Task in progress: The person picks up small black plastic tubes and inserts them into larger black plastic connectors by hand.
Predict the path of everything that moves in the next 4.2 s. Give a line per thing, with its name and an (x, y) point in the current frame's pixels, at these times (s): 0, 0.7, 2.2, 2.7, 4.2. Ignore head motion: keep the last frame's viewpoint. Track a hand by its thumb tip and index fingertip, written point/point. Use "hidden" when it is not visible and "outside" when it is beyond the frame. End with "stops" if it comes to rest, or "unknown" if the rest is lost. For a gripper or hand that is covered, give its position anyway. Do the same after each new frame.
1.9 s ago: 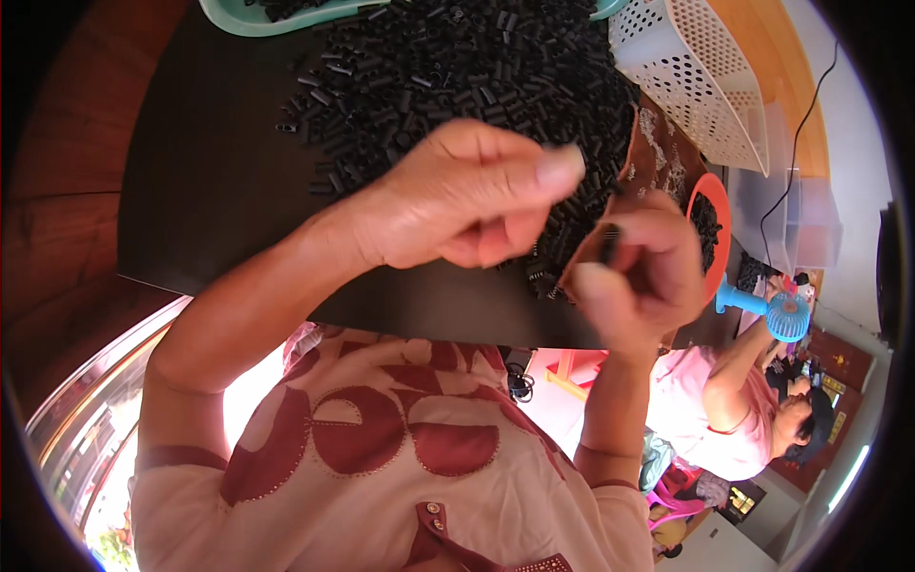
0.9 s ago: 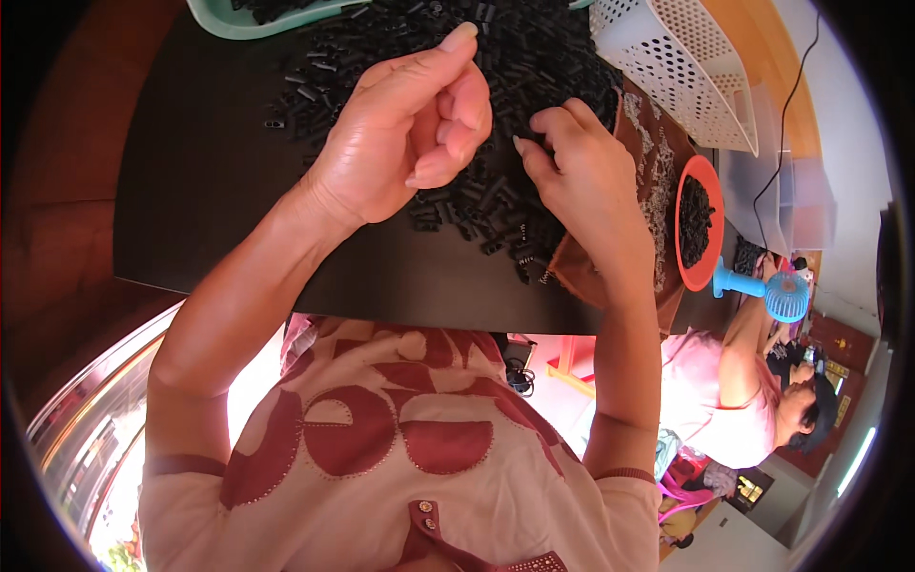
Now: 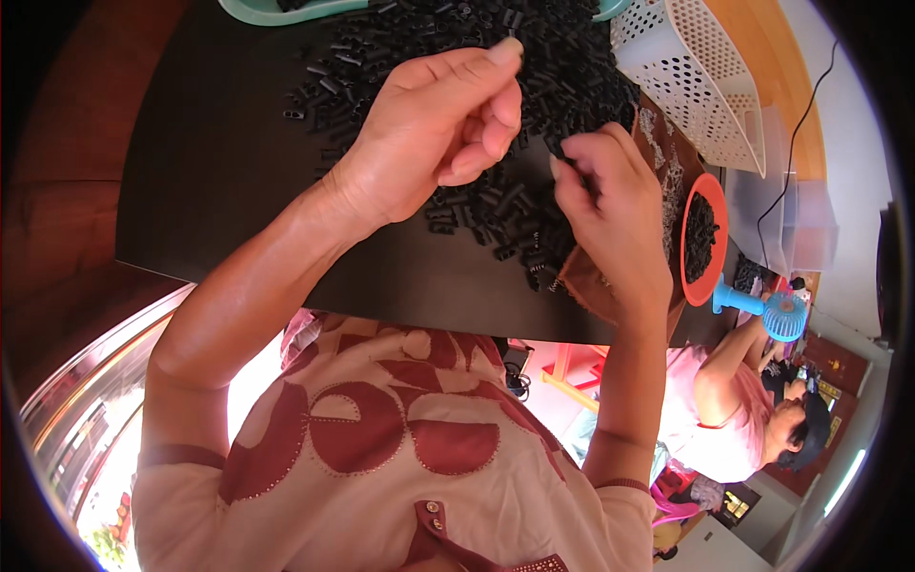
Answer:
black plastic connector barrel: (556, 149) (540, 100) (517, 76) (515, 83) (521, 97)
left hand: (490, 33)/(497, 118) (520, 64)/(542, 99) (494, 39)/(521, 86) (491, 47)/(526, 90) (500, 62)/(531, 94)
right hand: (560, 160)/(573, 154) (605, 135)/(610, 116) (669, 254)/(670, 249) (649, 251)/(650, 245) (654, 256)/(657, 247)

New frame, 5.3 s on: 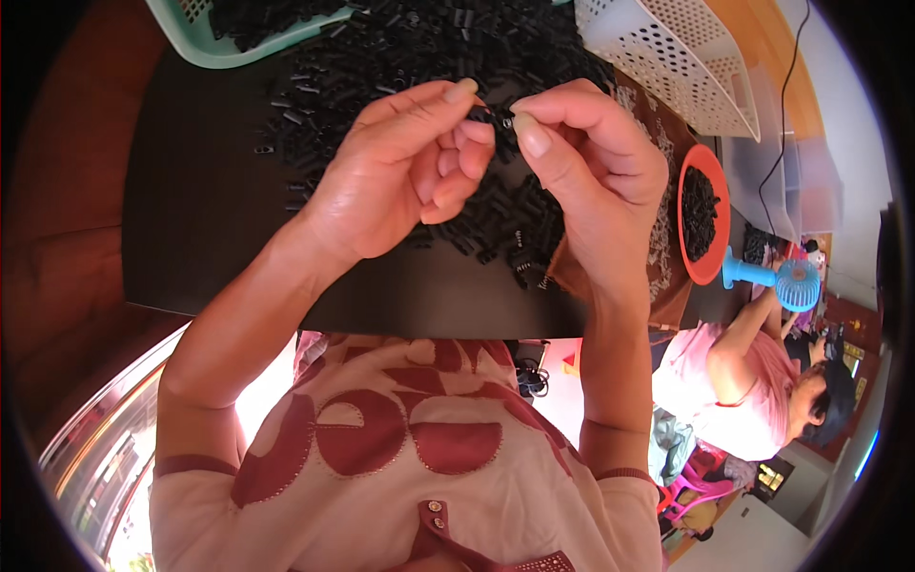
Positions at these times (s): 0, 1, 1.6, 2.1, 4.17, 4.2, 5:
black plastic connector barrel: (483, 114) (429, 56) (409, 46) (417, 51) (504, 137) (506, 139) (511, 156)
small metal spring: (508, 123) (435, 57) (415, 47) (422, 51) hidden hidden hidden
left hand: (456, 78)/(476, 122) (408, 33)/(429, 72) (379, 25)/(413, 62) (390, 29)/(421, 66) (479, 95)/(500, 135) (480, 97)/(502, 136) (513, 97)/(496, 160)
right hand: (525, 131)/(527, 111) (523, 78)/(503, 54) (535, 77)/(530, 64) (539, 71)/(539, 65) (541, 168)/(548, 148) (539, 169)/(547, 150) (536, 187)/(541, 169)

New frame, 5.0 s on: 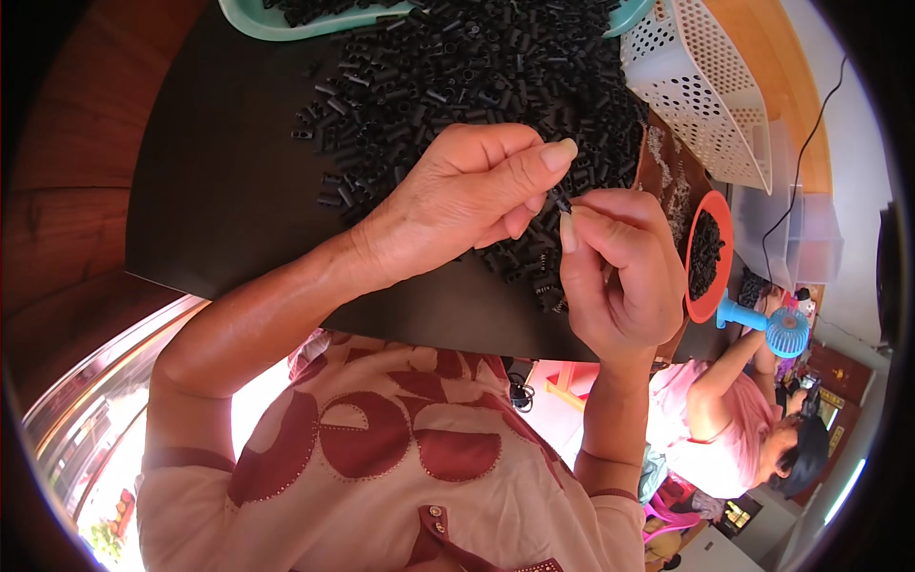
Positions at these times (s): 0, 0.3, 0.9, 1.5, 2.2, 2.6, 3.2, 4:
black plastic connector barrel: (555, 196) (553, 200) (548, 203) (544, 205) (539, 198) (548, 214) (546, 220) (561, 253)
small black plastic insert tube: (565, 207) (562, 207) (562, 212) (551, 214) (547, 204) (556, 231) (552, 231) (565, 266)
left hand: (568, 139)/(539, 196) (570, 145)/(536, 201) (564, 134)/(535, 196) (565, 151)/(536, 207) (557, 143)/(523, 206) (563, 154)/(538, 214) (567, 164)/(531, 216) (584, 188)/(546, 247)
right hand: (569, 226)/(582, 214) (565, 221)/(577, 216) (563, 229)/(578, 217) (553, 231)/(563, 224) (544, 220)/(560, 211) (534, 244)/(565, 225) (542, 235)/(561, 223) (535, 260)/(566, 205)

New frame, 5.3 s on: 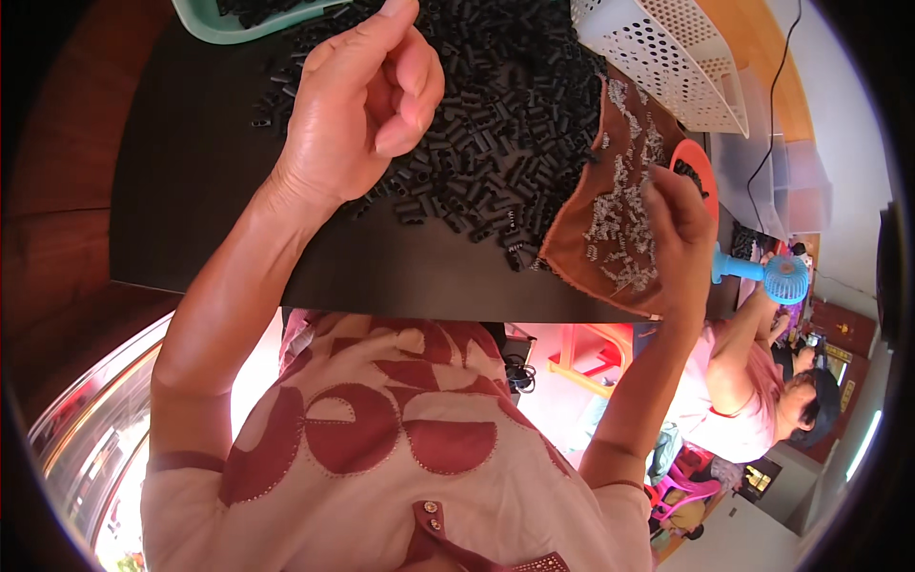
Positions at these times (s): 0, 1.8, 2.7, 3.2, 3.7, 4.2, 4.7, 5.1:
black plastic connector barrel: hidden hidden (522, 196) (509, 160) (498, 161) (485, 131) (481, 142) (480, 122)
right hand: (658, 188)/(659, 174) (486, 195)/(481, 179) (517, 198)/(531, 183) (506, 171)/(521, 151) (496, 170)/(511, 144) (490, 138)/(490, 107) (486, 144)/(490, 111) (533, 164)/(540, 139)

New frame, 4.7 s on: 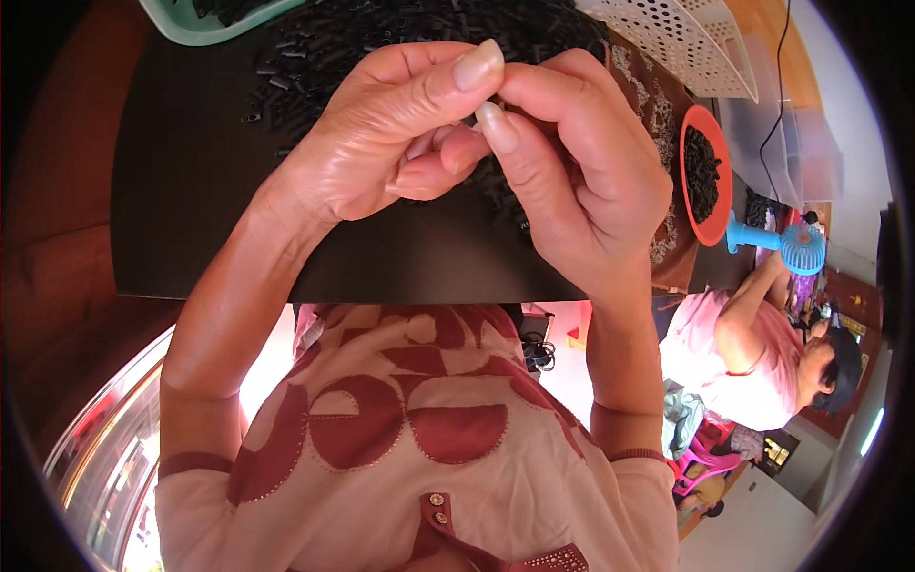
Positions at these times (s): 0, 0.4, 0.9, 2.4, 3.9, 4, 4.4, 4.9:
black plastic connector barrel: (483, 109) (482, 89) (504, 85) (550, 138) (462, 6) (463, 5) (456, 10) (463, 25)
left hand: (478, 32)/(495, 114) (467, 29)/(492, 106) (484, 51)/(507, 96) (558, 104)/(537, 145) outside/(437, 14) outside/(439, 13) outside/(435, 20) outside/(452, 44)
right hand: (490, 112)/(491, 74) (543, 130)/(548, 102) (646, 245)/(646, 238) (582, 149)/(601, 163) (464, 139)/(477, 133) (466, 138)/(477, 132) (463, 138)/(475, 129) (477, 135)/(493, 122)

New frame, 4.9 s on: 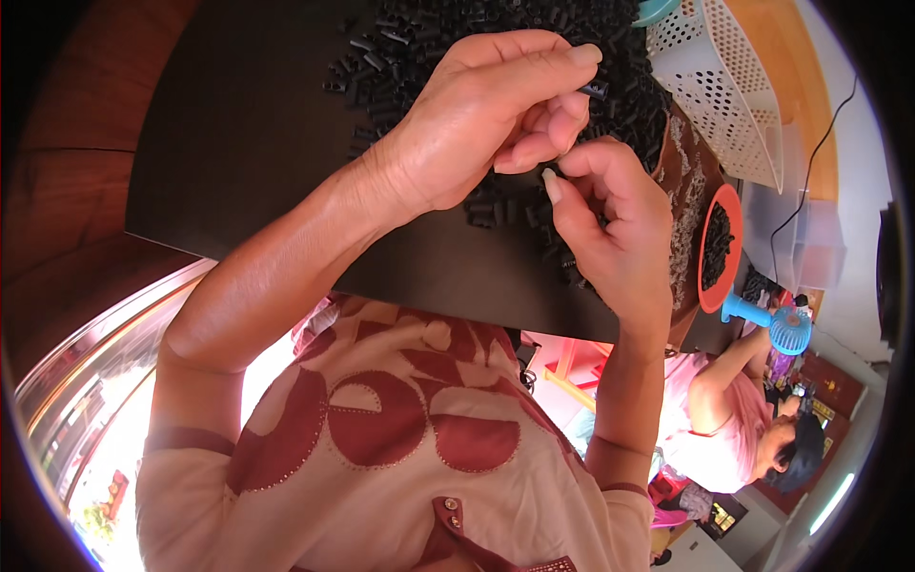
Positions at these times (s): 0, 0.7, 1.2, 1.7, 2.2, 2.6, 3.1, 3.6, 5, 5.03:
black plastic connector barrel: (592, 90) (587, 108) (591, 128) (605, 150) (611, 174) (613, 172) (609, 179) (600, 186) (603, 208) (603, 207)
small black plastic insert tube: (552, 169) (598, 170) (629, 180) (637, 167) (634, 185) (626, 184) (619, 188) (609, 192) (606, 221) (606, 222)
left hand: (584, 49)/(576, 103) (579, 65)/(575, 112) (587, 82)/(580, 132) (600, 111)/(592, 150) (617, 124)/(599, 168) (621, 122)/(606, 173) (624, 135)/(599, 178) (623, 148)/(589, 187) (624, 164)/(590, 200) (623, 162)/(589, 200)
right hand: (554, 179)/(573, 173) (595, 184)/(603, 150) (615, 178)/(628, 165) (641, 180)/(651, 154) (638, 199)/(652, 183) (622, 200)/(640, 192) (612, 204)/(634, 195) (601, 208)/(621, 201) (587, 226)/(622, 183) (593, 226)/(630, 170)

